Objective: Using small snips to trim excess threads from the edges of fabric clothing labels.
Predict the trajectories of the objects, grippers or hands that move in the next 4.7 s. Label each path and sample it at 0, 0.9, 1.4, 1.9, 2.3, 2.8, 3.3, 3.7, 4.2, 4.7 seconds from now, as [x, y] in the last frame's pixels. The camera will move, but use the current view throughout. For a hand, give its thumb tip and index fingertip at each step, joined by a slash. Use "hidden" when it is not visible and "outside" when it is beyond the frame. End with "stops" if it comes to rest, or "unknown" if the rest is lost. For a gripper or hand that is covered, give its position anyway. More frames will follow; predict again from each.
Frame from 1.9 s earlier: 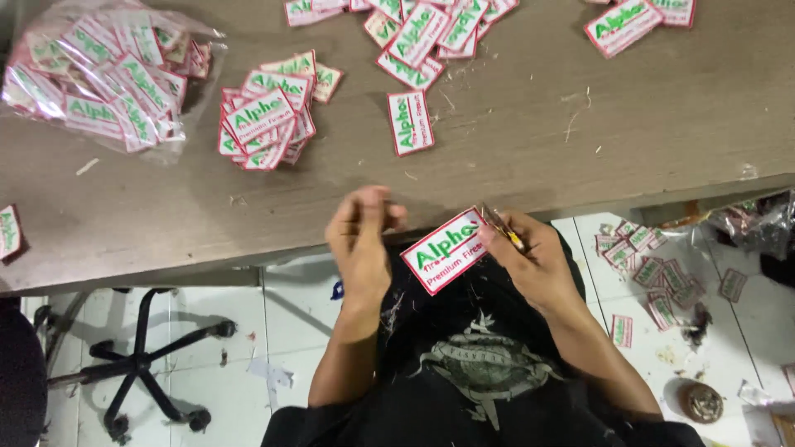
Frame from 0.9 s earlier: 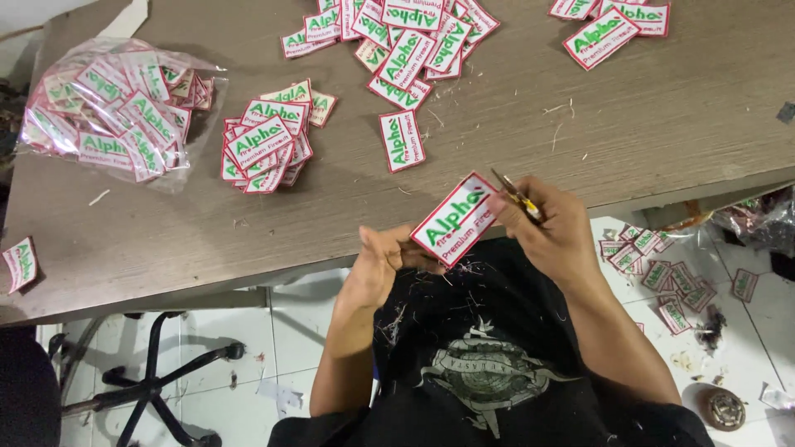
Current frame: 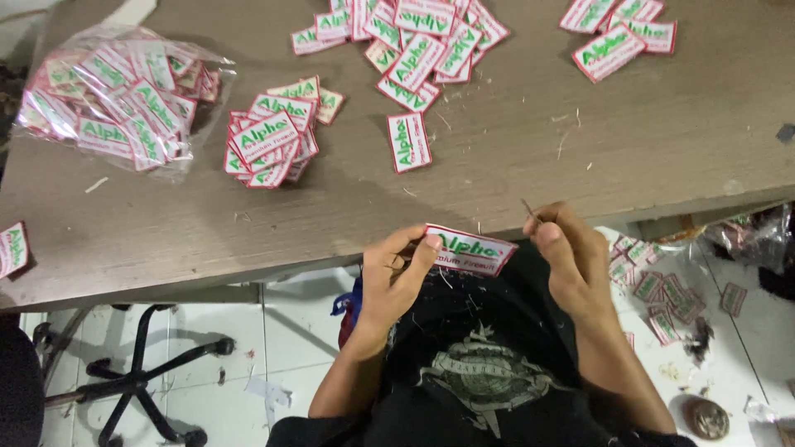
yellow-handled thread snips: [533, 215] [512, 264] [507, 264] [502, 263] [502, 265] [542, 242] [540, 210] [511, 261] [520, 267] [513, 257]
red-bordered Alpha fabric label: [468, 252] [478, 270] [484, 281] [489, 288] [489, 290] [486, 256] [469, 269] [439, 237] [471, 281] [460, 270]
left hand: [436, 241]/[435, 231] [460, 259]/[466, 247] [466, 264]/[472, 254] [466, 266]/[474, 262] [470, 267]/[471, 273] [463, 264]/[457, 248] [469, 273]/[462, 278] [446, 224]/[434, 223] [477, 269]/[476, 263] [461, 244]/[466, 244]
right hand: [544, 223]/[523, 233] [492, 255]/[499, 275] [486, 256]/[495, 280] [493, 265]/[497, 287] [488, 259]/[493, 283] [512, 241]/[520, 254] [514, 202]/[505, 221] [481, 260]/[482, 257] [493, 254]/[492, 258] [512, 258]/[502, 279]

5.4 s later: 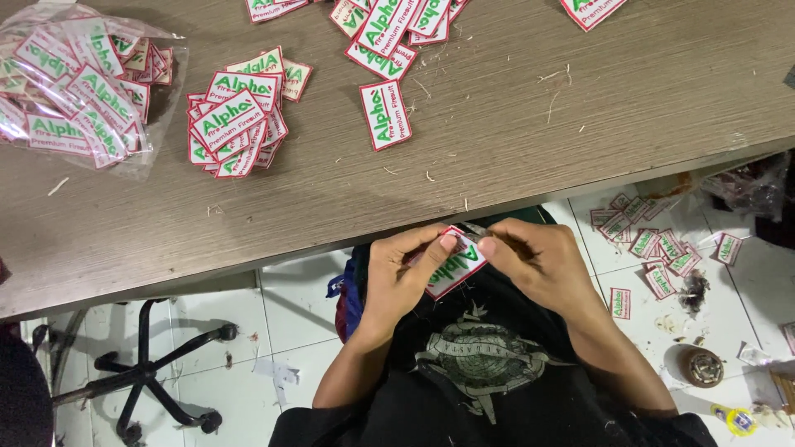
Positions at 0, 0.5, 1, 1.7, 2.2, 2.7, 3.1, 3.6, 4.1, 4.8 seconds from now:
yellow-handled thread snips: [501, 237] [505, 234] [529, 207] [520, 211] [481, 233] [517, 226] [504, 234] [503, 216] [475, 114] [484, 130]
red-bordered Alpha fabric label: [452, 262] [456, 263] [458, 222] [455, 212] [427, 210] [432, 270] [432, 274] [439, 246] outside outside
left hand: [457, 237]/[462, 234] [458, 238]/[465, 235] [459, 250]/[455, 243] [399, 205]/[408, 203] [409, 210]/[416, 200] [439, 239]/[435, 242] [437, 243]/[441, 239] [405, 213]/[416, 218] [373, 188]/[371, 167] [383, 90]/[362, 32]
right hand: [486, 240]/[485, 257] [489, 237]/[492, 247] [503, 206]/[499, 217] [497, 206]/[492, 223] [462, 231]/[458, 234] [490, 237]/[493, 222] [477, 239]/[484, 232] [474, 215]/[476, 207] [448, 122]/[453, 125] [459, 130]/[454, 134]

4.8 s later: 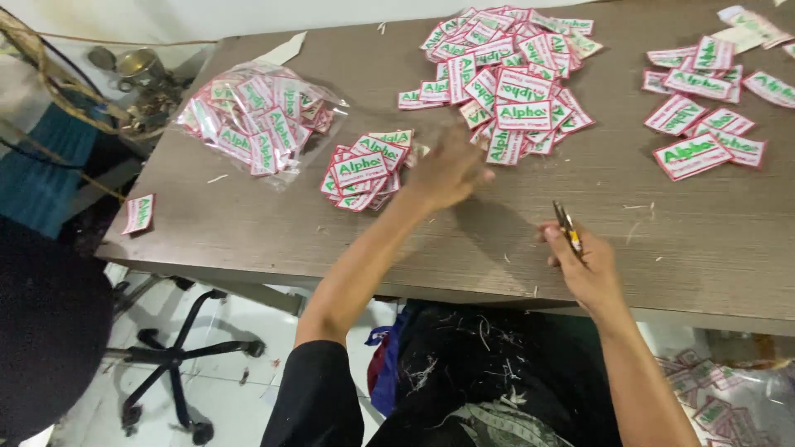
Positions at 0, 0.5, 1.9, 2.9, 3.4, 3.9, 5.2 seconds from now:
yellow-handled thread snips: [569, 231] [553, 238] [549, 287] [531, 293] [530, 291] [563, 304] [521, 296]
small pile of Alpha fabric labels: [368, 171] [421, 194] [427, 202] stops
red-bordered Alpha fabric label: [359, 169] hidden [498, 284] [502, 323] [503, 326] [502, 302] [481, 308]
left hand: [490, 179]/[487, 135] [461, 187]/[451, 160] [459, 259]/[467, 237] [501, 286]/[505, 291] [501, 287]/[506, 291] [461, 254]/[465, 257] [477, 274]/[482, 266]
right hand: [547, 225]/[540, 228] [534, 236]/[528, 236] [518, 292]/[522, 299] [525, 289]/[519, 302] [523, 285]/[518, 306] [530, 296]/[538, 313] [513, 306]/[528, 301]

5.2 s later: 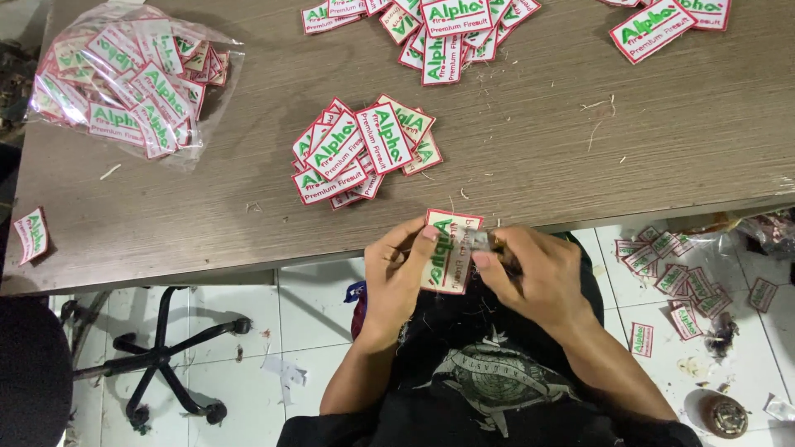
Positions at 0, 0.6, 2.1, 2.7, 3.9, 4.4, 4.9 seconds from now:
yellow-handled thread snips: [487, 241] [495, 239] [489, 250] [524, 234] [504, 227] [496, 236] [498, 236]
red-bordered Alpha fabric label: [450, 252] [456, 267] [466, 201] [473, 226] [459, 226] stops
left hand: [433, 230]/[438, 218] [443, 243]/[454, 245] [453, 248]/[447, 232] [474, 268]/[457, 246] [459, 248]/[448, 230] [464, 251]/[453, 228] [467, 251]/[457, 228]
right hand: [479, 255]/[495, 244] [485, 245]/[503, 249] [479, 250]/[498, 244] [490, 232]/[495, 238] [495, 233]/[512, 225] [481, 242]/[504, 232] [484, 242]/[506, 232]

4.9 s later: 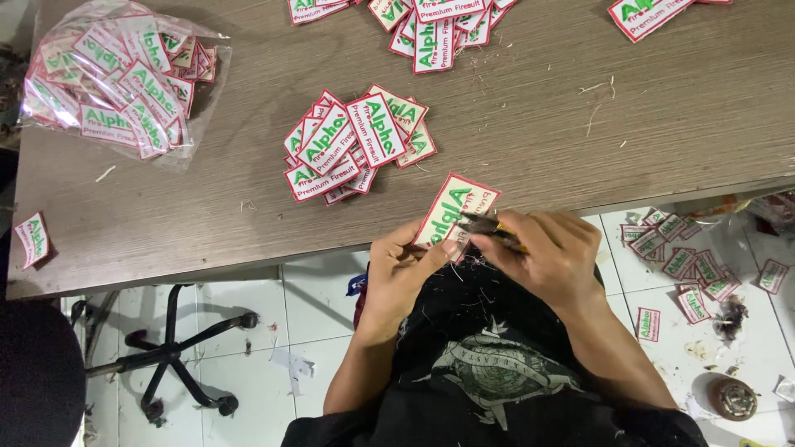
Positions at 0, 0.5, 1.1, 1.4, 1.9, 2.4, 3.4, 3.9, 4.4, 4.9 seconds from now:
yellow-handled thread snips: [492, 228] [494, 228] [471, 245] [469, 244] [534, 206] [539, 224] [489, 229] [488, 231] [487, 231] [482, 230]
red-bordered Alpha fabric label: [456, 217] [447, 209] [460, 209] [457, 211] [478, 218] [480, 229] [416, 222] stops
left hand: [461, 244]/[451, 220] [448, 233]/[437, 208] [440, 227]/[423, 185] [449, 229]/[429, 189] [442, 228]/[454, 197] [445, 244]/[440, 195] [443, 231]/[423, 209] stops
right hand: [477, 235]/[500, 224] [477, 240]/[502, 228] [467, 249]/[492, 242] [469, 250]/[493, 248] [498, 217]/[510, 220] [499, 215]/[510, 234] [496, 233]/[497, 258] stops

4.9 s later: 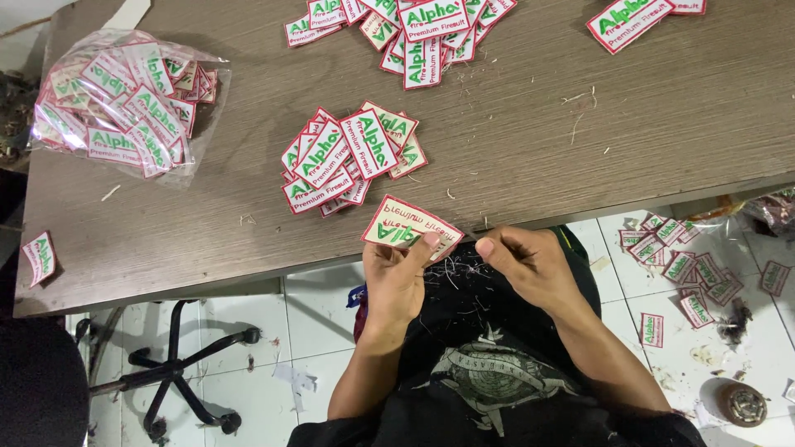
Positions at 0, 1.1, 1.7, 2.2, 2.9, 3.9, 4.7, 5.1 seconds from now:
yellow-handled thread snips: [473, 237] hidden [487, 230] [512, 235] [484, 242] [487, 280] [526, 231] [532, 226]
red-bordered Alpha fabric label: [411, 230] [423, 234] [431, 235] [455, 218] [446, 203] [450, 253] [468, 250] [470, 245]
left hand: [434, 238]/[413, 219] [450, 244]/[430, 224] [461, 246]/[441, 224] [369, 212]/[382, 207] [447, 247]/[451, 238] [392, 241]/[453, 243] [377, 226]/[417, 238] [437, 254]/[436, 281]
right hand: [484, 239]/[488, 263] [479, 239]/[488, 264] [491, 232]/[497, 259] [488, 236]/[494, 251] [470, 245]/[490, 232] [479, 270]/[474, 248] [501, 227]/[503, 243] [505, 222]/[504, 235]

